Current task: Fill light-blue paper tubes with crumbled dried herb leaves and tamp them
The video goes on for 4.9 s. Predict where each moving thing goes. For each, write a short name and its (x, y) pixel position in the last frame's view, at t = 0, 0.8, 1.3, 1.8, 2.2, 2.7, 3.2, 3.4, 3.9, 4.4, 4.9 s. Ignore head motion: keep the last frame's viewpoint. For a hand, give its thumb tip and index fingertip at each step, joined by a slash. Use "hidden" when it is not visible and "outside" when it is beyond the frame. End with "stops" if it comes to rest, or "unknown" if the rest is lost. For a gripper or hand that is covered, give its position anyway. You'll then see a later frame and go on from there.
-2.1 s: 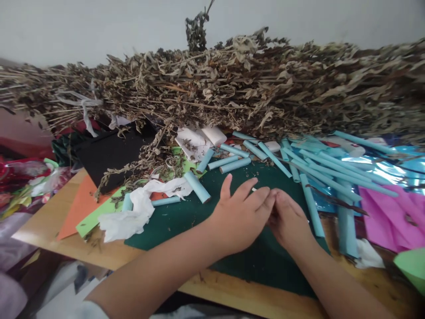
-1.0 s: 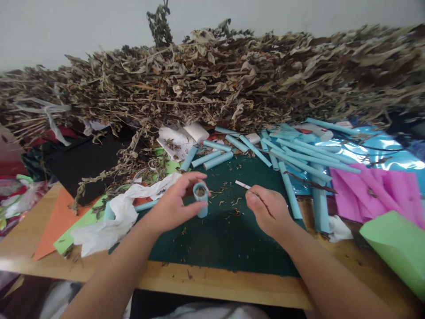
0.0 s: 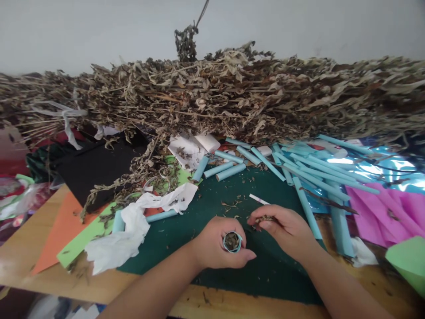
wide light-blue paper tube: (232, 243) (231, 239) (225, 239) (221, 239) (223, 236) (223, 237) (230, 238) (230, 238) (227, 237) stops
pinch of crumbled dried herb leaves: (260, 221) (243, 249) (224, 239) hidden hidden hidden hidden hidden hidden hidden hidden
left hand: (253, 257)/(241, 250) (247, 257)/(239, 244) (249, 256)/(240, 246) (241, 246)/(227, 246) (241, 239)/(236, 243) (233, 237)/(237, 235) (249, 277)/(238, 242) (256, 262)/(240, 242) (246, 254)/(243, 240) (249, 256)/(235, 234) (247, 249)/(236, 238)
right hand: (258, 220)/(250, 219) (243, 249)/(243, 249) (230, 236)/(229, 246) (240, 250)/(230, 249) (246, 240)/(233, 241) (255, 222)/(250, 216) (254, 225)/(252, 227) (255, 223)/(255, 228) (233, 236)/(232, 246) (234, 246)/(227, 244) (249, 244)/(228, 238)

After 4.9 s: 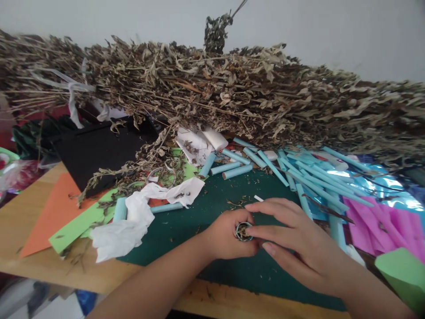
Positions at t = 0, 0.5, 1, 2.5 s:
thin white tamping stick: (260, 199) hidden hidden (280, 211)
left hand: (261, 247)/(249, 236) (258, 254)/(251, 239) (242, 236)/(254, 229) (249, 229)/(256, 240)
right hand: (268, 242)/(246, 234) (251, 247)/(248, 243) (258, 245)/(245, 239) (275, 202)/(273, 197)

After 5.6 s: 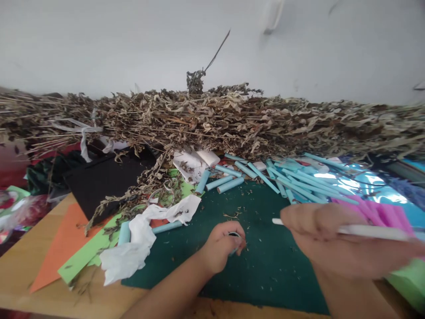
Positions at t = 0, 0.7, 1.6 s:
thin white tamping stick: (345, 229) (251, 269) hidden
left hand: (241, 240)/(244, 246) (232, 225)/(245, 244) (232, 226)/(244, 247)
right hand: (369, 226)/(332, 243) (241, 252)/(239, 253) unknown

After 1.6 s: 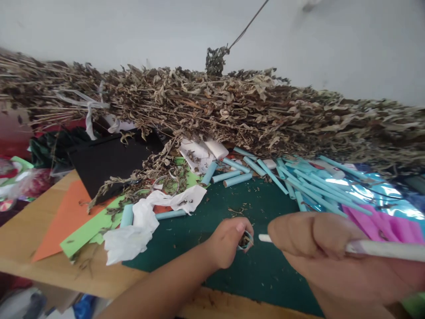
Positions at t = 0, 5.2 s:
wide light-blue paper tube: (245, 241) (246, 255)
left hand: (243, 221)/(252, 243) (242, 244)/(248, 260)

